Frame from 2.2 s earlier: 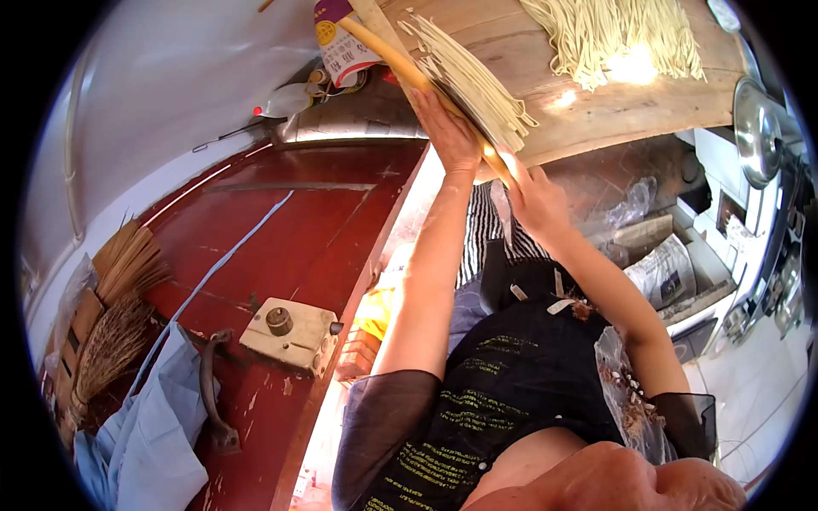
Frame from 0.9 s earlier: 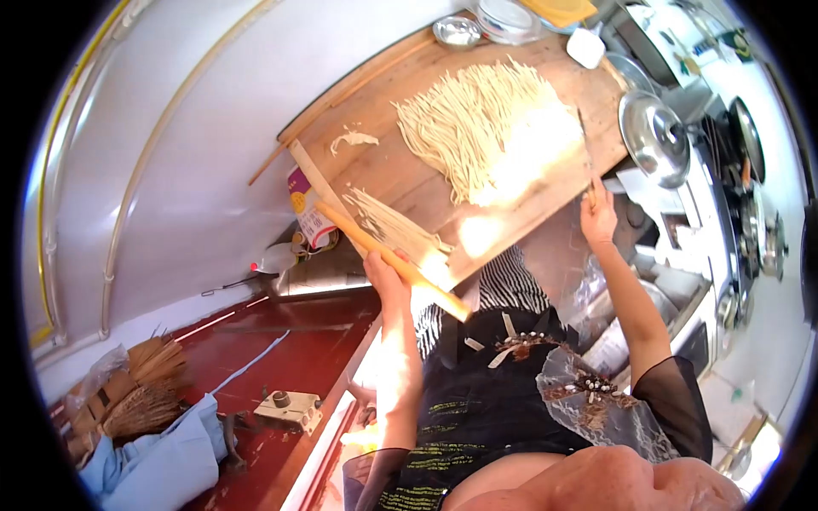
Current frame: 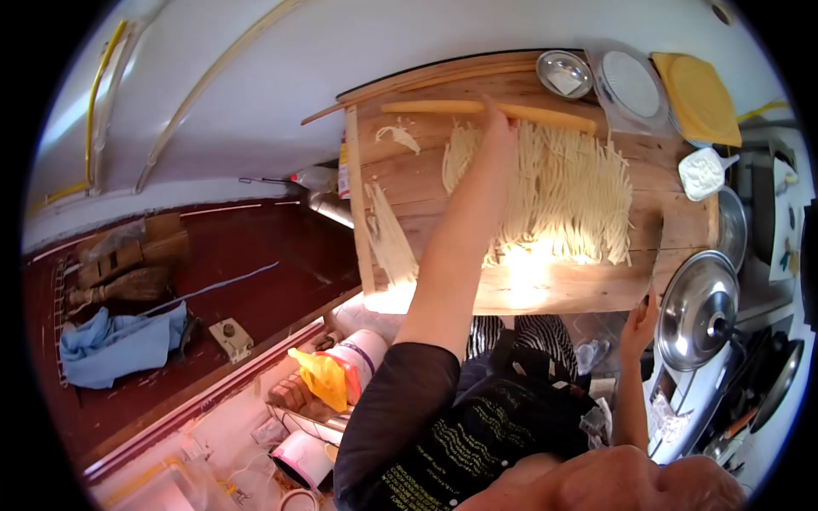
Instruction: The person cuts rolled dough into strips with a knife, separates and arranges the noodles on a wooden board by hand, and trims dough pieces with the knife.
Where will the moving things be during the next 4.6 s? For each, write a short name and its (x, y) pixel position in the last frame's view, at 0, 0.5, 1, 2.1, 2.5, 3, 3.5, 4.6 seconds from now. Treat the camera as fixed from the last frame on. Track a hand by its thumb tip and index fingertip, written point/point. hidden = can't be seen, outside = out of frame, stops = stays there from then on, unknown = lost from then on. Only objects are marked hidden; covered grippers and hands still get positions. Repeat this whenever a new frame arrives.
wooden rolling pin: (492, 110) (458, 100) stops
cleaver with wooden handle: (656, 262) (656, 259) (671, 237) stops
small bunch of cut noodles: (389, 235) (389, 235) (389, 235) (378, 224) (384, 223) (410, 213) (368, 206) (411, 219)
left hand: (479, 92)/(488, 97) (470, 95)/(454, 96) (466, 240)/(469, 234) (376, 239)/(387, 243) (372, 246)/(383, 236) (409, 240)/(419, 241) (363, 216)/(376, 219) (411, 243)/(409, 237)
right hand: (639, 308)/(652, 288) (640, 309)/(653, 291) (644, 273)/(654, 255) (385, 227)/(397, 239) (393, 233)/(408, 247) (414, 232)/(429, 240) (383, 188)/(398, 199) (405, 210)/(397, 201)

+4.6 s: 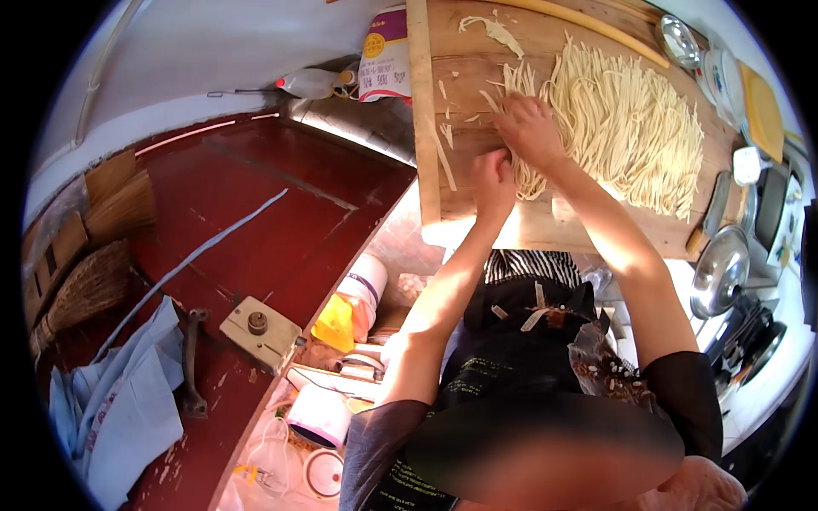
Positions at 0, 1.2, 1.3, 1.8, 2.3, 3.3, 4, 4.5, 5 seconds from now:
large dough scrap with thin tail: (500, 32) (498, 30) (502, 31) (522, 132) (523, 173) (454, 190) (477, 193) stops
small dough scrap: hidden hidden hidden (504, 34) (504, 34) (504, 34) (504, 34) (503, 35) (576, 233)
single dough strip: (445, 162) (508, 164) hidden hidden hidden hidden hidden hidden hidden
left hand: (507, 165)/(502, 157) (511, 157)/(504, 153) (506, 146)/(502, 145) (524, 138)/(532, 123) (523, 184)/(532, 158) (447, 196)/(464, 173) (473, 193)/(480, 189) (470, 202)/(474, 205) (564, 222)/(565, 217)
right hand: (507, 124)/(499, 111) (505, 41)/(513, 27) (509, 39)/(515, 31) (541, 154)/(542, 139) (532, 181)/(535, 167) (536, 180)/(530, 183) (548, 120)/(554, 123) (512, 46)/(522, 41) (582, 234)/(586, 231)

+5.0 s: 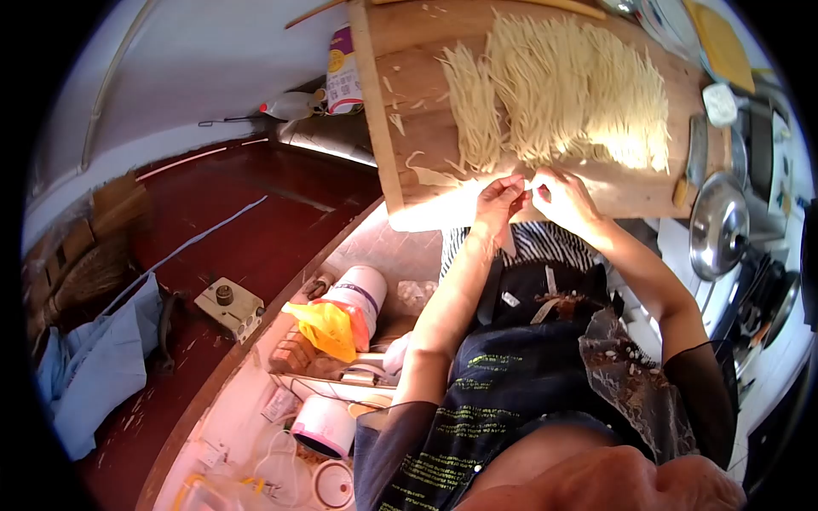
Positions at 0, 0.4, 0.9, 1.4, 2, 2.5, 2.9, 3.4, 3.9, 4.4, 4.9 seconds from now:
cleaver with wooden handle: (695, 153) (695, 153) (697, 153) (701, 154) (563, 182) (554, 189) (559, 177) (558, 193) (543, 192) (544, 194) (555, 170)
small dough scrap: (528, 187) (557, 201) (544, 194) (531, 190) (534, 193) (536, 192) (541, 187) (536, 192) (532, 192) (530, 192) (529, 178)
left hand: (519, 182)/(521, 179) (543, 191)/(543, 182) (542, 195)/(535, 183) (524, 206)/(527, 194) (530, 222)/(532, 197) (538, 218)/(538, 194) (543, 215)/(545, 190) (536, 222)/(538, 198) (534, 218)/(536, 194) (532, 219)/(534, 197) (533, 206)/(532, 183)
right hand: (538, 189)/(539, 182) (567, 209)/(568, 201) (670, 184)/(680, 173) (694, 182)/(704, 176) (604, 220)/(592, 192) (601, 222)/(576, 197) (605, 215)/(588, 188) (603, 222)/(578, 198) (595, 219)/(568, 200) (591, 219)/(561, 203) (597, 211)/(581, 187)

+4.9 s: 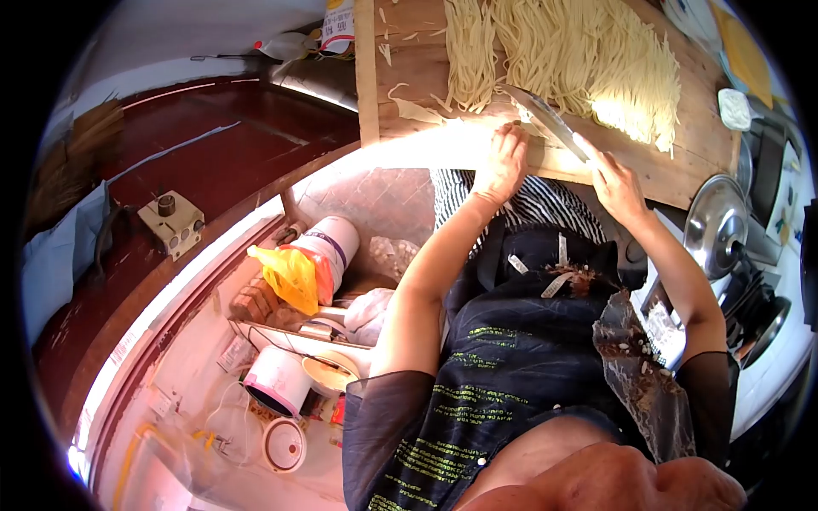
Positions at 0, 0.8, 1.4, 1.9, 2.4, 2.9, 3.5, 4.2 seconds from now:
cleaver with wooden handle: (552, 124) (532, 139) (543, 139) (553, 138) (562, 133) (552, 134) (519, 139) (493, 137)
large dough scrap with thin tail: (417, 111) (417, 111) (417, 111) (417, 111) (417, 111) (416, 111) (480, 136) (477, 135)
small dough scrap: (521, 125) (500, 129) (503, 130) (503, 130) (511, 129) (504, 126) hidden hidden
left hand: (523, 157)/(525, 133) (511, 162)/(506, 139) (474, 131)/(472, 115) (477, 126)/(476, 125) (510, 131)/(501, 124) (430, 126)/(422, 114) (494, 166)/(490, 144) (491, 161)/(487, 139)
right hand: (594, 169)/(580, 137) (586, 182)/(559, 150) (585, 179)/(573, 150) (593, 183)/(583, 151) (598, 179)/(592, 147) (592, 182)/(584, 149) (565, 172)/(543, 141) (564, 173)/(524, 149)

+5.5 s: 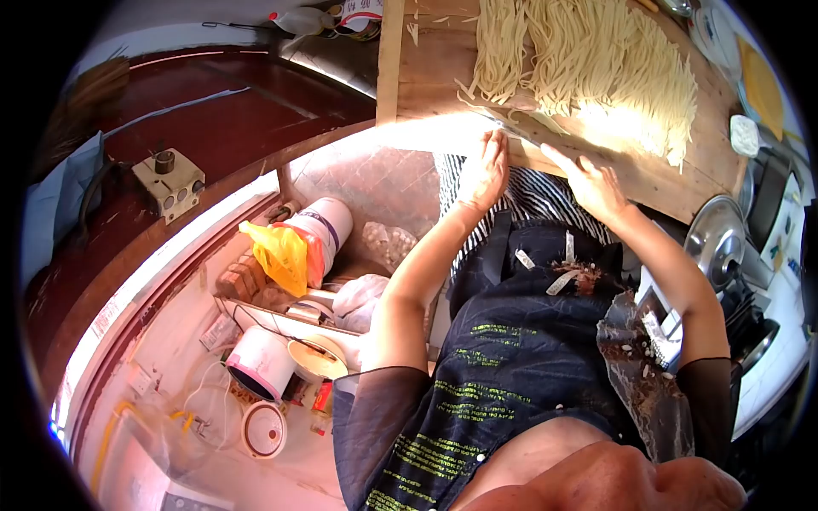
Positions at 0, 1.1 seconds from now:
cleaver with wooden handle: (514, 132) (581, 116)
left hand: (503, 161)/(503, 136) (499, 131)/(494, 113)
right hand: (578, 174)/(545, 149) (609, 169)/(609, 138)

